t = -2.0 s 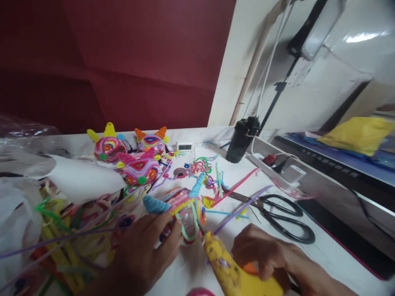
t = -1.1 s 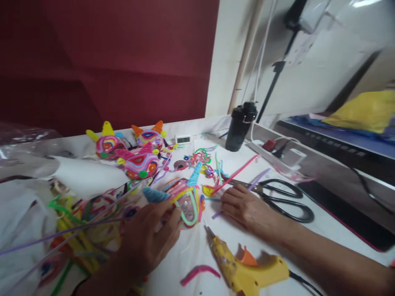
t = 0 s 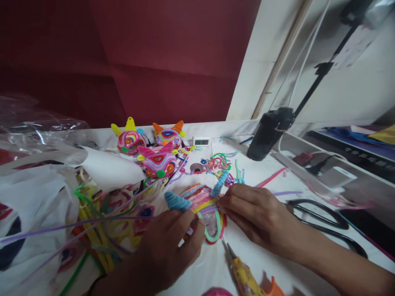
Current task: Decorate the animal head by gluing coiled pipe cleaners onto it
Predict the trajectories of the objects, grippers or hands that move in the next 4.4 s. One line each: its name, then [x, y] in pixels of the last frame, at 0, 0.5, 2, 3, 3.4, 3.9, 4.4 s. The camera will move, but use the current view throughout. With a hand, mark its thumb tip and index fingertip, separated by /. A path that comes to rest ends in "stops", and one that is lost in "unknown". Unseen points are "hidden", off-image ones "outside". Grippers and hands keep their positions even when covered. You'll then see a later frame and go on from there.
pipe cleaner animal head with blue horns: [201, 209] [201, 208] [199, 208] [199, 221] stops
purple pipe cleaner: [276, 194] [275, 190] [273, 193] [275, 199] [289, 205] [290, 213] [289, 213]
left hand: [194, 233]/[202, 226] [197, 233]/[204, 227] [198, 233]/[202, 216] [192, 201]/[194, 201] [195, 202]/[195, 200] stops
right hand: [226, 211]/[219, 213] [222, 208]/[219, 217] [212, 203]/[210, 209] [212, 201]/[213, 207] [227, 204]/[215, 207] [231, 208]/[220, 217] [226, 212]/[219, 217]

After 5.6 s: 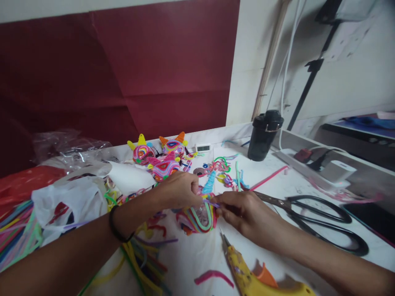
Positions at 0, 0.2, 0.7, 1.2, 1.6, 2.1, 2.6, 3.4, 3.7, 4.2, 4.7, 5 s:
purple pipe cleaner: [214, 204] [269, 257] [275, 259] [249, 252] [238, 250] [231, 256] [225, 255] [223, 260] [223, 261] [228, 260] [230, 260] [231, 259]
right hand: [220, 209]/[217, 217] [217, 213]/[213, 220] [218, 212]/[213, 221] [214, 216]/[218, 227] [207, 221]/[202, 221] [207, 228]/[200, 226] [214, 224]/[205, 232] [220, 230]/[206, 217] [220, 232]/[206, 219] [221, 227]/[207, 215] stops

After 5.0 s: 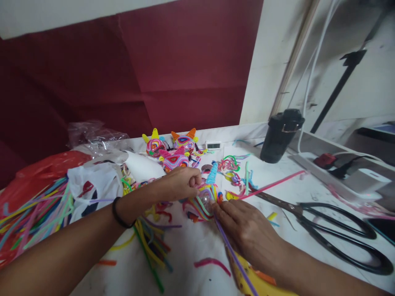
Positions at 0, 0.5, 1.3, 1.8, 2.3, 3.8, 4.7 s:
yellow hot glue gun: [254, 280] [254, 280] [254, 280] [254, 280] [254, 280] [253, 281] [252, 266]
pipe cleaner animal head with blue horns: [202, 201] [202, 200] [202, 196] [203, 194] stops
purple pipe cleaner: [229, 247] [235, 247] [229, 236] [222, 237] [223, 237] [223, 251] [205, 240]
left hand: [197, 192]/[199, 188] [197, 192]/[199, 195] [198, 196]/[202, 193] [202, 201]/[210, 193] [209, 201]/[217, 197] [205, 202]/[216, 196] [208, 201]/[214, 194]
right hand: [222, 215]/[211, 206] [220, 217]/[212, 206] [221, 214]/[213, 203] [219, 213]/[213, 202] [222, 212]/[216, 208] outside/[249, 260] [274, 293]/[253, 260]

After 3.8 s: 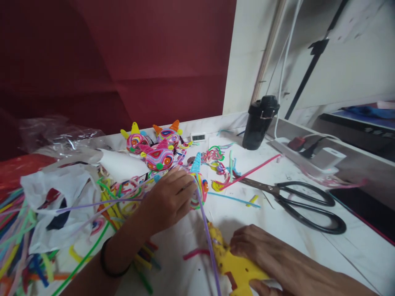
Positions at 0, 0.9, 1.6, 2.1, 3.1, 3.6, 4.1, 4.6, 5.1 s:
yellow hot glue gun: [238, 267] [235, 252] [225, 231] [225, 231] [217, 226] [216, 226] [218, 229] [219, 234] [221, 240]
pipe cleaner animal head with blue horns: [189, 189] [190, 187] [191, 182] stops
purple pipe cleaner: [209, 243] [191, 235] [204, 228] [208, 228] [198, 223] [194, 222] [196, 223] [198, 227] [198, 231]
left hand: [190, 196]/[200, 188] [192, 194]/[198, 186] [192, 195]/[199, 185] [190, 192]/[197, 185] [187, 188]/[194, 185] stops
right hand: [257, 283]/[234, 247] [257, 274]/[237, 246] [243, 244]/[230, 224] [244, 244]/[230, 227] [238, 237]/[224, 222] [235, 237]/[225, 222] [238, 241]/[228, 227] [242, 245]/[229, 229] [245, 251]/[233, 233]

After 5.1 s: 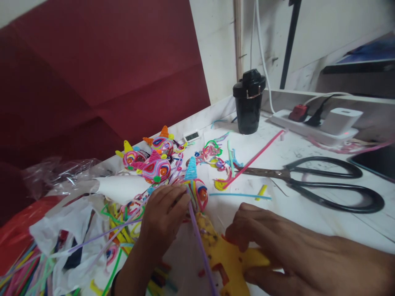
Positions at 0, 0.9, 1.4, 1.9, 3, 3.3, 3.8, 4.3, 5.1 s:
yellow hot glue gun: [226, 257] [227, 256] [237, 270] hidden [230, 290] stops
pipe cleaner animal head with blue horns: [189, 192] [186, 194] [185, 198] [184, 201] [182, 197] [182, 198] [179, 200] stops
purple pipe cleaner: [202, 249] [203, 248] [211, 251] [213, 251] [196, 254] [196, 256] [191, 257] [192, 256] [193, 265]
left hand: [182, 203]/[190, 197] [185, 205]/[190, 198] [186, 205]/[192, 200] [186, 206]/[191, 200] [180, 208]/[188, 202] [181, 210]/[188, 203] [182, 217]/[190, 210] [181, 217]/[188, 212] [181, 220]/[189, 217]
right hand: [257, 266]/[235, 251] [253, 265]/[236, 249] [264, 275]/[244, 253] unknown

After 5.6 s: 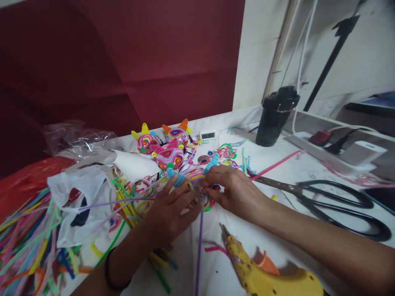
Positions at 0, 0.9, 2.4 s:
purple pipe cleaner: [200, 247] [180, 252] [174, 237]
left hand: [189, 208]/[202, 207] [197, 208]/[204, 205] [201, 200]/[208, 199]

